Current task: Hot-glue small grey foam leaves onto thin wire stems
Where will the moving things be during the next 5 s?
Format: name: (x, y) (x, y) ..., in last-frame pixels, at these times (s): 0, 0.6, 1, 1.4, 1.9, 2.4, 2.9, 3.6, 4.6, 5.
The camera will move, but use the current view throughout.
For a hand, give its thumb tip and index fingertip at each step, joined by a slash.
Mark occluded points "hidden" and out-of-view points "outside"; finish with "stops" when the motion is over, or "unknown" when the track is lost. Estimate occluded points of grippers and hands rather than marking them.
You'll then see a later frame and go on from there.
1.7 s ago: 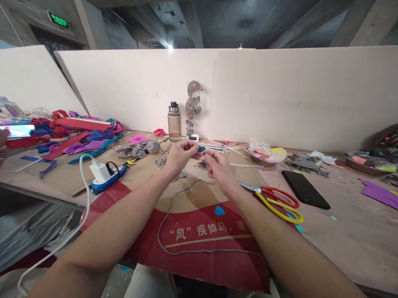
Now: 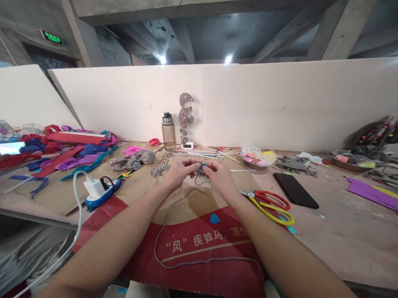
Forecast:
small blue foam piece with grey yarn attached: (203, 166) (187, 154) (183, 154) (183, 154) (180, 148) (172, 142) (164, 142) (183, 150) (186, 152) (186, 152)
blue hot glue gun: (203, 173) (203, 173) (203, 173) (203, 173) (203, 173) (203, 173) (212, 173) (213, 152) (209, 157) (209, 158)
left hand: (202, 165)/(203, 166) (187, 153)/(185, 158) (183, 152)/(181, 157) (184, 152)/(183, 158) (178, 148)/(180, 151) (169, 140)/(169, 143) (163, 138)/(164, 143) (182, 148)/(182, 152) (186, 150)/(185, 154) (186, 150)/(186, 155)
right hand: (203, 167)/(203, 171) (206, 168)/(206, 167) (200, 182)/(196, 180) (204, 171)/(199, 173) (181, 187)/(177, 198) (221, 166)/(220, 172) (213, 177)/(219, 178) (210, 161)/(213, 160) (207, 166)/(209, 161) (207, 167)/(209, 161)

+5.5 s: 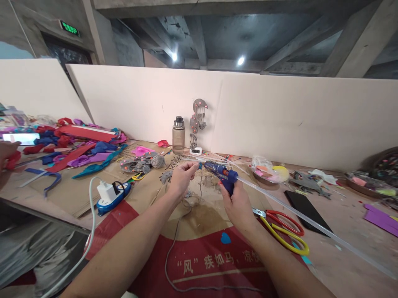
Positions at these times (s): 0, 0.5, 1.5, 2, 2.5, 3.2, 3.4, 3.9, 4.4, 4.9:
small blue foam piece with grey yarn attached: (200, 166) (200, 165) (201, 166) (199, 165) (203, 169) (206, 173) (207, 174) stops
blue hot glue gun: (224, 174) (223, 174) (224, 175) (229, 173) (212, 185) stops
left hand: (201, 164)/(199, 167) (200, 163)/(198, 166) (201, 164)/(198, 168) (199, 163)/(197, 167) (205, 166)/(201, 172) (207, 171)/(204, 174) (208, 173)/(205, 176) (205, 179)/(208, 178) (206, 180)/(210, 180) (205, 178)/(206, 181)
right hand: (222, 183)/(224, 176) (221, 184)/(223, 178) (221, 184)/(222, 178) (226, 181)/(225, 182) (215, 175)/(218, 169) (212, 172)/(210, 171) (212, 172)/(210, 172) (212, 176)/(209, 176) (213, 179)/(211, 179) (211, 176)/(209, 175)

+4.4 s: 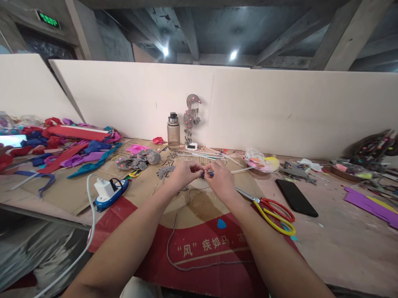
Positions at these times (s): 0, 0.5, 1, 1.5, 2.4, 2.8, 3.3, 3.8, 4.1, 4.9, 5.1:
small blue foam piece with grey yarn attached: (204, 171) (202, 169) (201, 168) (204, 170) (202, 169) (193, 161) (192, 157) (191, 157) (190, 155) (191, 157) (193, 158)
blue hot glue gun: (210, 175) (210, 175) (210, 175) (210, 175) (210, 175) (210, 175) (210, 175) (221, 161) (226, 155) (211, 161) (211, 161)
left hand: (202, 172)/(205, 172) (200, 170)/(202, 173) (201, 167)/(200, 169) (206, 170)/(203, 171) (206, 167)/(200, 169) (194, 162)/(193, 163) (192, 157)/(189, 159) (193, 155)/(191, 159) (190, 154)/(189, 158) (192, 155)/(190, 161) (193, 156)/(191, 161)
right hand: (208, 171)/(206, 171) (206, 168)/(204, 168) (205, 168)/(206, 172) (206, 170)/(206, 173) (205, 169)/(205, 170) (198, 173)/(195, 178) (256, 147)/(255, 143) unknown

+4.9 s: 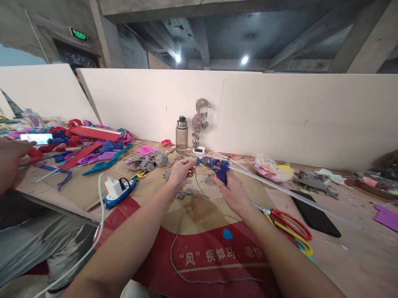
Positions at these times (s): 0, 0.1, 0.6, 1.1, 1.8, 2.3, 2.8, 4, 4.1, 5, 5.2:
small blue foam piece with grey yarn attached: (198, 161) (200, 162) (198, 163) (198, 162) (193, 160) (202, 166) (207, 169) (207, 170) (207, 170) (210, 177) (208, 173)
blue hot glue gun: (218, 166) (218, 166) (217, 168) (218, 168) (224, 164) (218, 180) hidden (210, 180) (210, 180) hidden hidden
left hand: (199, 160)/(197, 165) (200, 160)/(197, 165) (199, 160)/(196, 165) (199, 160)/(195, 166) (195, 158)/(192, 162) (202, 167)/(200, 168) (204, 170)/(207, 170) (206, 170)/(203, 171) (207, 171)/(204, 171) (212, 174)/(209, 177) (209, 170)/(206, 173)
right hand: (216, 178)/(215, 172) (217, 177)/(215, 172) (216, 177)/(214, 172) (215, 178)/(214, 175) (220, 174)/(219, 171) (223, 175)/(225, 175) (207, 172)/(211, 171) (209, 169)/(211, 175) (210, 169)/(210, 171) (213, 174)/(213, 178) (211, 175)/(209, 173)

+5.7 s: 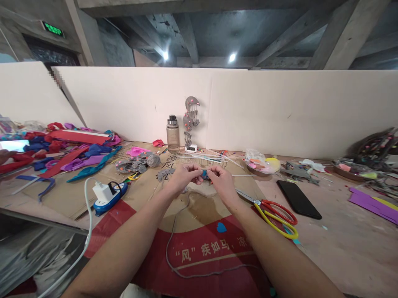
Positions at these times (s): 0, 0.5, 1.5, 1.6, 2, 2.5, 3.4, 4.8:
small blue foam piece with grey yarn attached: (205, 174) (204, 175) (190, 157) (190, 160) (189, 159) (189, 157) stops
blue hot glue gun: hidden hidden (212, 177) (214, 174) (222, 160) (217, 159) (211, 163) (213, 163)
left hand: (205, 171)/(203, 174) (206, 174)/(204, 176) (190, 157)/(189, 161) (191, 157)/(189, 162) (190, 157)/(188, 161) (190, 156)/(187, 159) stops
right hand: (208, 172)/(207, 175) (207, 172)/(208, 176) (216, 184)/(217, 183) unknown

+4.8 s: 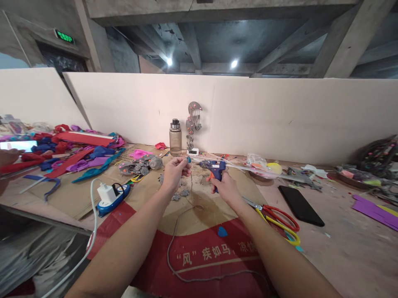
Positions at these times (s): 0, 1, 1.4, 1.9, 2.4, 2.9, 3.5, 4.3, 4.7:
small blue foam piece with grey yarn attached: (189, 160) (204, 170) (208, 173) (205, 174) (204, 172) (204, 174) (206, 176) (205, 178) (198, 171)
blue hot glue gun: (215, 167) (209, 180) stops
left hand: (190, 159)/(187, 163) (204, 170)/(202, 171) (207, 173)/(209, 174) (205, 173)/(204, 175) (204, 171)/(203, 173) (203, 172)/(202, 174) (207, 174)/(205, 176) (205, 178)/(204, 179) (198, 170)/(198, 172)
right hand: (212, 179)/(211, 178) (206, 170)/(206, 171) (211, 171)/(211, 174) (208, 173)/(210, 170) (207, 174)/(207, 176) (207, 173)/(209, 178) (209, 174)/(208, 177) (208, 177)/(207, 179) (208, 176)/(206, 180)

